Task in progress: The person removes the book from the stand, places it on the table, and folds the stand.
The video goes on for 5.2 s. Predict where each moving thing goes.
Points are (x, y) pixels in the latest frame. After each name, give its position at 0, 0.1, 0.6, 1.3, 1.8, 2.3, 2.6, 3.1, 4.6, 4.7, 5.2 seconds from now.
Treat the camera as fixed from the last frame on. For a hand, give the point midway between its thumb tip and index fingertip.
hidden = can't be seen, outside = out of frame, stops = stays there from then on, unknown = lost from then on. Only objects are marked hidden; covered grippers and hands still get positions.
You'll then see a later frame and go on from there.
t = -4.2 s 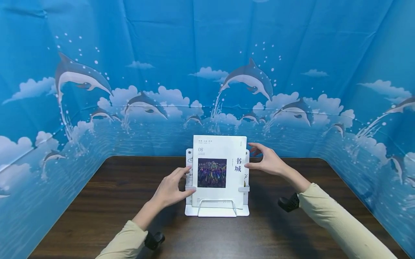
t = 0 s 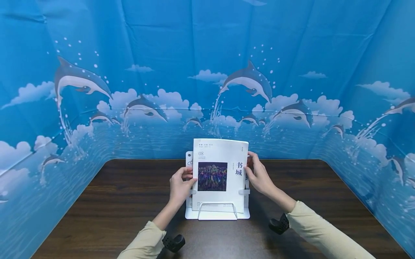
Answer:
white book with dark cover picture: (220, 176) (219, 174) (219, 170) (220, 158) (225, 152) (235, 163) (243, 171) (262, 183) (296, 205) (297, 206) (296, 209)
left hand: (190, 173) (189, 173) (189, 169) (189, 158) (192, 153) (202, 162) (210, 168) (229, 180) (261, 200) (262, 202) (264, 206)
right hand: (240, 159) (240, 158) (240, 154) (243, 144) (248, 138) (259, 142) (265, 149) (281, 157) (306, 181) (306, 183) (304, 185)

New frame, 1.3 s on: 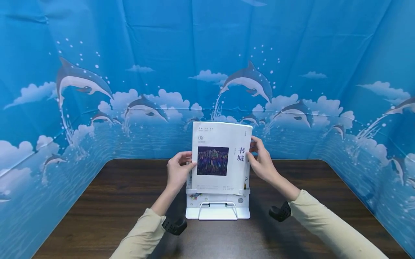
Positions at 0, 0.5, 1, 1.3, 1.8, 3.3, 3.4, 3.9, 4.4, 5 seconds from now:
white book with dark cover picture: (220, 158) (225, 152) (235, 163) (243, 171) (263, 183) (296, 205) (297, 206) (296, 209) (297, 211) (296, 213)
left hand: (190, 158) (193, 153) (203, 162) (210, 168) (229, 180) (261, 200) (262, 201) (264, 206) (264, 210) (263, 212)
right hand: (243, 144) (249, 138) (259, 142) (266, 149) (281, 157) (306, 181) (306, 183) (305, 185) (304, 188) (302, 194)

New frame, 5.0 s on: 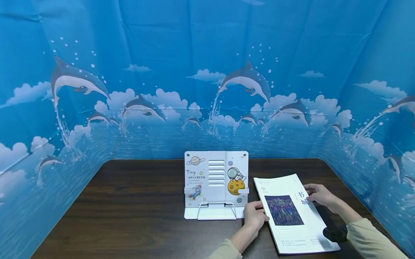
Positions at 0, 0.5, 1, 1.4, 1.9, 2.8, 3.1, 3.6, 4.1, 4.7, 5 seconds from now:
right hand: (301, 193) (301, 195) (301, 197) (301, 191) (291, 182) (263, 169) (252, 173) (243, 177) stops

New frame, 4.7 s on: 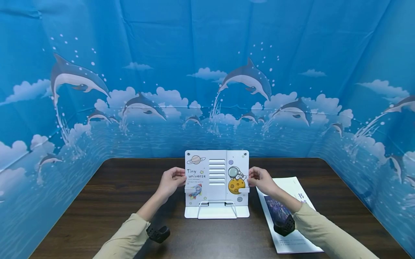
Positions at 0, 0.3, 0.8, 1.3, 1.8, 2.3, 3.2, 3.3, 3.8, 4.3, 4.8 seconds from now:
left hand: (181, 175) (180, 176) (178, 183) (179, 189) (180, 194) (177, 188) (176, 170) stops
right hand: (242, 178) (241, 176) (237, 172) (234, 169) (232, 166) (233, 166) (222, 206) (221, 206) (216, 206) stops

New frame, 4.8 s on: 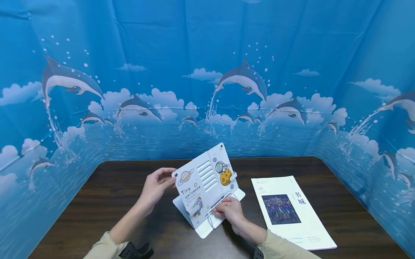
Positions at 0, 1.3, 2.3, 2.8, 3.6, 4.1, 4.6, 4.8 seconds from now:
left hand: (171, 175) (183, 191) (192, 196) (191, 196) (189, 204) (193, 207) stops
right hand: (213, 206) (218, 200) (221, 199) (223, 195) (201, 196) stops

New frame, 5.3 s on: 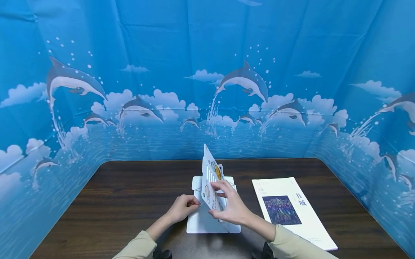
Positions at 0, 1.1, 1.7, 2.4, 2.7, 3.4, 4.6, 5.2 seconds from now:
white folding book stand with space cartoons: (212, 194) (219, 198) (219, 198) (215, 195) (211, 194) (208, 191) (203, 196) (201, 200)
left hand: (195, 206) (197, 209) (196, 210) (191, 201) (189, 194) (185, 192) (171, 204) (165, 216)
right hand: (204, 197) (221, 195) (220, 198) (211, 202) (205, 203) (200, 206) (201, 215) (200, 217)

